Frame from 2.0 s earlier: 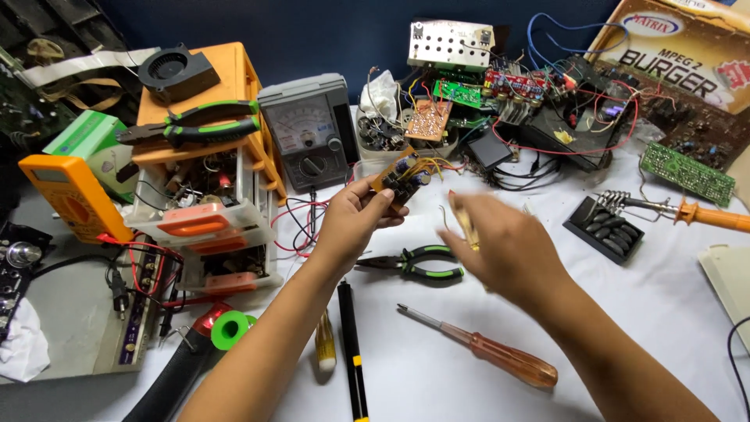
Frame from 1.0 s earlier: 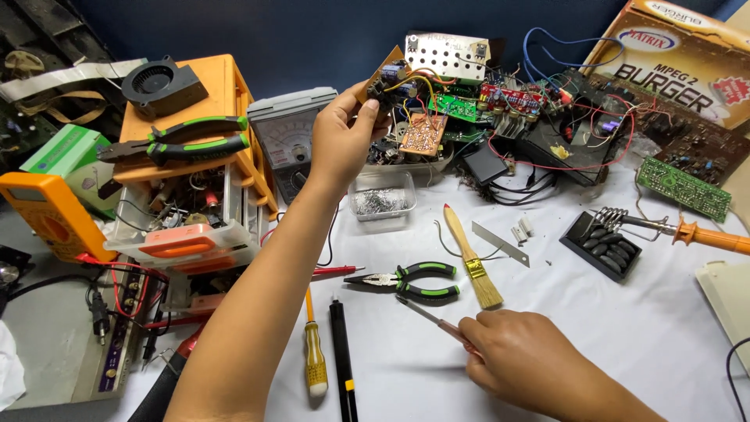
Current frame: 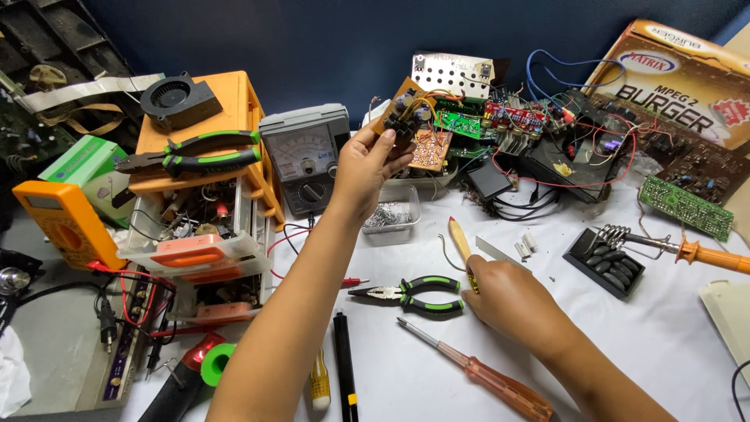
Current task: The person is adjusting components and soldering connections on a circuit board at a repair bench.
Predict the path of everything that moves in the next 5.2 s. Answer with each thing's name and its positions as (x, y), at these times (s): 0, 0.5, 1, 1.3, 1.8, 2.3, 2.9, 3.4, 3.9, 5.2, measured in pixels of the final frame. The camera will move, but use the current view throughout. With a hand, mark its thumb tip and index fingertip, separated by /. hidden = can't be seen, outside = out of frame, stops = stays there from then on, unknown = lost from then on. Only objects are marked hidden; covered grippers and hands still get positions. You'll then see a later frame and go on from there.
small brown circuit board: (405, 110) (412, 114) (426, 123) (412, 116) (395, 125) (394, 127) (397, 130) (396, 131) (402, 142) (401, 146)
wooden paintbrush with red tip: (466, 258) (471, 262) (558, 159) (512, 70) (408, 93) (422, 79) (444, 79) (429, 113) (448, 89) (459, 111)
left hand: (392, 130)/(392, 116) (403, 132)/(402, 117) (417, 143)/(418, 123) (407, 140)/(407, 120) (393, 142)/(391, 121) (394, 143)/(391, 121) (396, 145)/(397, 131) (397, 146)/(395, 138) (401, 150)/(408, 144) (397, 151)/(402, 148)
right hand: (472, 293)/(475, 274) (474, 284)/(482, 268) (547, 191)/(543, 175) (480, 91)/(489, 88) (395, 96)/(401, 78) (408, 88)/(411, 80) (422, 81)/(427, 75) (416, 119)/(411, 113) (428, 89)/(430, 85) (443, 111)/(438, 108)

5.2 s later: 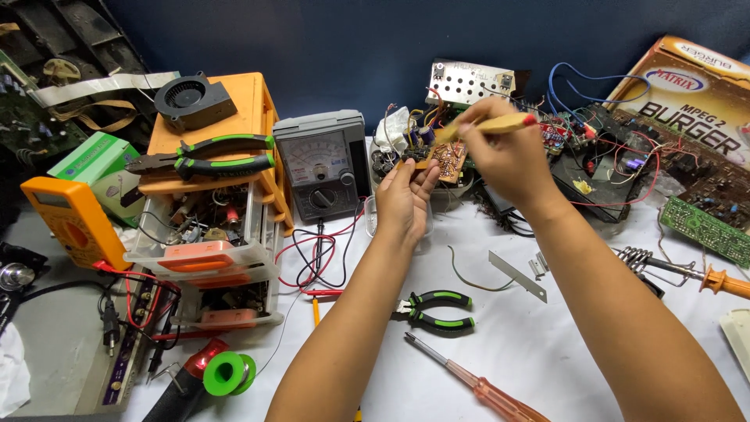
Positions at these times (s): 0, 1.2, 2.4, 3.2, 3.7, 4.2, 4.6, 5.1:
small brown circuit board: (416, 156) (425, 123) (430, 294) (471, 272) (462, 317) (450, 297) (453, 324) (443, 324)
wooden paintbrush with red tip: (483, 127) (588, 142) outside stops
left hand: (412, 161)/(416, 158) (419, 144)/(419, 126) (410, 310)/(430, 307) (397, 322)/(406, 291) (395, 320)/(400, 295) stops
right hand: (465, 125)/(460, 122) (544, 155)/(540, 134) (452, 282)/(448, 273) (501, 267)/(496, 246) (464, 289)/(446, 284) (466, 273)/(449, 264) (455, 301)/(436, 295) (451, 296)/(437, 288)

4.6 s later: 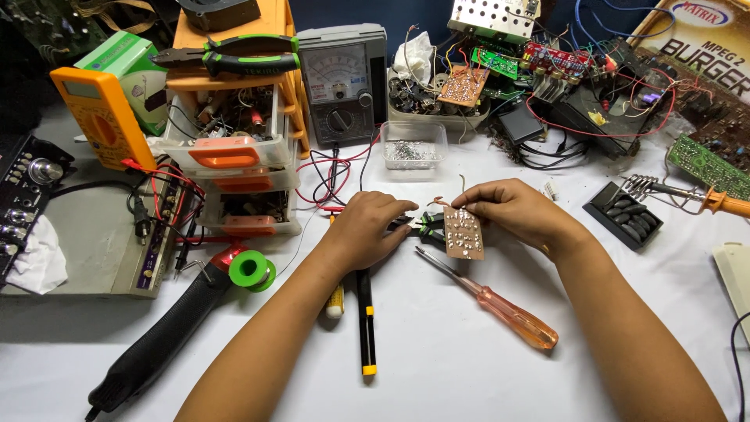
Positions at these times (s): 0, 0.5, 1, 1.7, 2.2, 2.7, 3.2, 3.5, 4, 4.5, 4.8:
small brown circuit board: (463, 232) (453, 234) (452, 235) (452, 233) (437, 193) (377, 178) (363, 177) (371, 183) (384, 195) (393, 200) (402, 207)
green and black needle-nose pliers: (428, 227) (428, 227) (428, 227) (428, 227) (428, 227) (428, 228) (441, 213) (445, 227) stops
left hand: (408, 227)/(415, 205) (407, 228)/(414, 206) (409, 223)/(415, 197) (383, 211)/(397, 192) (417, 200)/(420, 187) (358, 186)/(361, 174) (344, 187)/(346, 174) (353, 191)/(355, 179) (366, 201)/(367, 190) (375, 205)/(376, 195) (384, 211)/(385, 202)
right hand: (467, 212)/(448, 207) (462, 209)/(449, 202) (477, 202)/(468, 192) (456, 268)/(455, 208) (432, 225)/(436, 156) (454, 256)/(449, 234) (472, 215)/(462, 217) (478, 216)/(467, 227) (471, 222)/(468, 213) (461, 246)/(462, 238) (459, 248)/(463, 238)

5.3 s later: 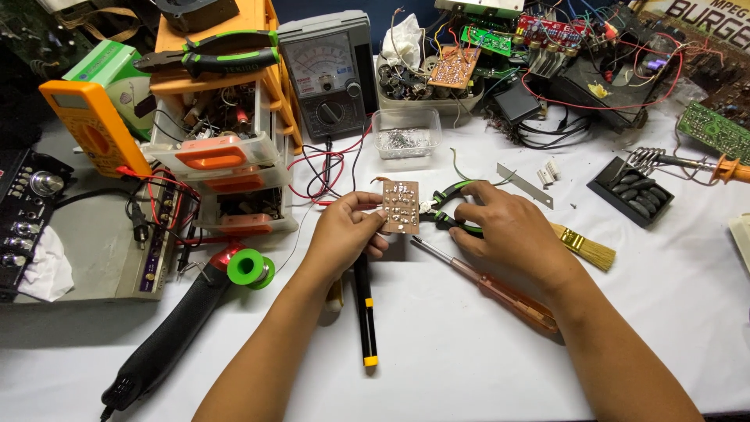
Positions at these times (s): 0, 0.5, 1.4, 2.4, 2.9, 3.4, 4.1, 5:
small brown circuit board: (401, 207) (398, 213) (386, 185) (395, 195) (405, 180) (423, 197) (410, 195) (409, 193)
left hand: (385, 214)/(383, 202) (383, 222)/(383, 191) (372, 196)/(369, 183) (390, 208)/(370, 188) (402, 193)/(385, 171) (423, 208)/(403, 191) (378, 220)/(383, 190) (394, 212)/(400, 187)
right hand: (456, 232)/(457, 224) (456, 233)/(458, 224) (454, 231)/(462, 227) (458, 237)/(454, 220) (457, 235)/(453, 219) (436, 227)/(442, 194) (430, 219)/(423, 183) (430, 223)/(422, 178)

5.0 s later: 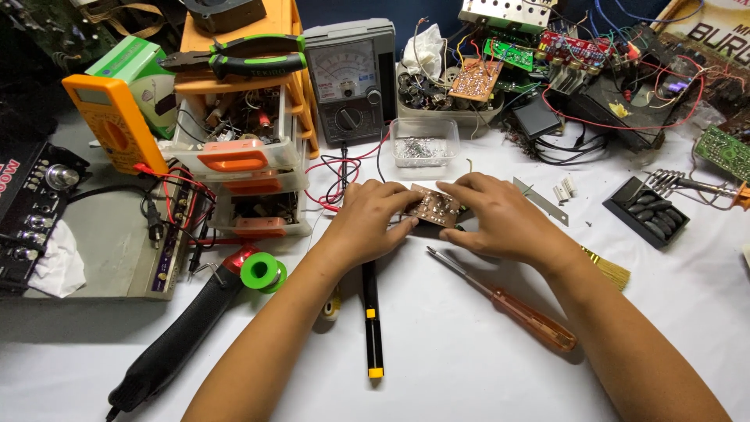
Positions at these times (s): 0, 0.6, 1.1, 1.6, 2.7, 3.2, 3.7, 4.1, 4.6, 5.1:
small brown circuit board: (434, 206) (437, 204) (437, 204) (457, 190) stops
left hand: (411, 222)/(419, 198) (413, 220)/(419, 203) (415, 220)/(422, 202) (408, 210)/(415, 178) (371, 183)/(379, 155) (376, 186)/(388, 166) (377, 186)/(391, 168) (379, 177)/(383, 150) (369, 274)/(385, 257) (348, 266)/(366, 247)
right hand: (448, 236)/(440, 189) (469, 248)/(478, 195) (458, 238)/(474, 191) (468, 241)/(480, 207) (503, 230)/(493, 225) unknown

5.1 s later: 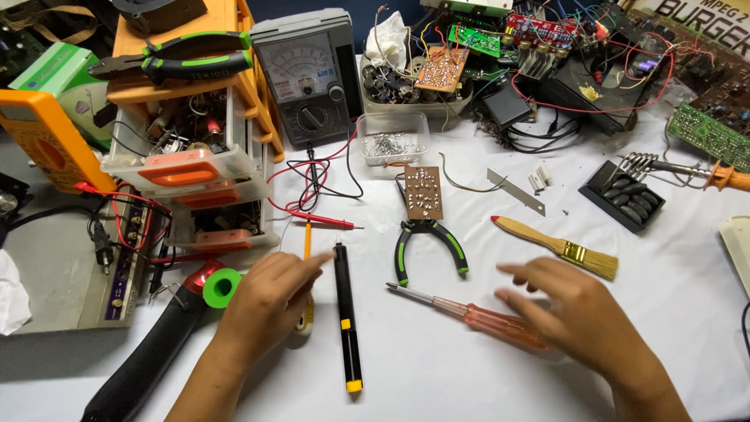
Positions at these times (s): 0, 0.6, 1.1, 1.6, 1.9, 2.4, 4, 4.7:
orange-handled soldering iron: (721, 176) (721, 176) (721, 176) (721, 176) (721, 176) (721, 176) (717, 74) (520, 183)
black and yellow desoldering pump: (347, 318) (347, 318) (347, 318) (347, 318) (347, 318) (347, 318) (347, 318) (393, 327)
left hand: (312, 279)/(329, 258) (396, 224)/(400, 198) (403, 225)/(404, 204) (366, 202)/(387, 172) (375, 205)/(388, 178) (377, 211)/(386, 193) (316, 206)/(351, 187) (383, 318)/(383, 316)
right hand: (499, 298)/(497, 269) (442, 204)/(445, 172) (436, 204)/(434, 177) (430, 205)/(428, 176) (475, 210)/(475, 207) outside outside/(723, 190) (560, 191)/(541, 178)

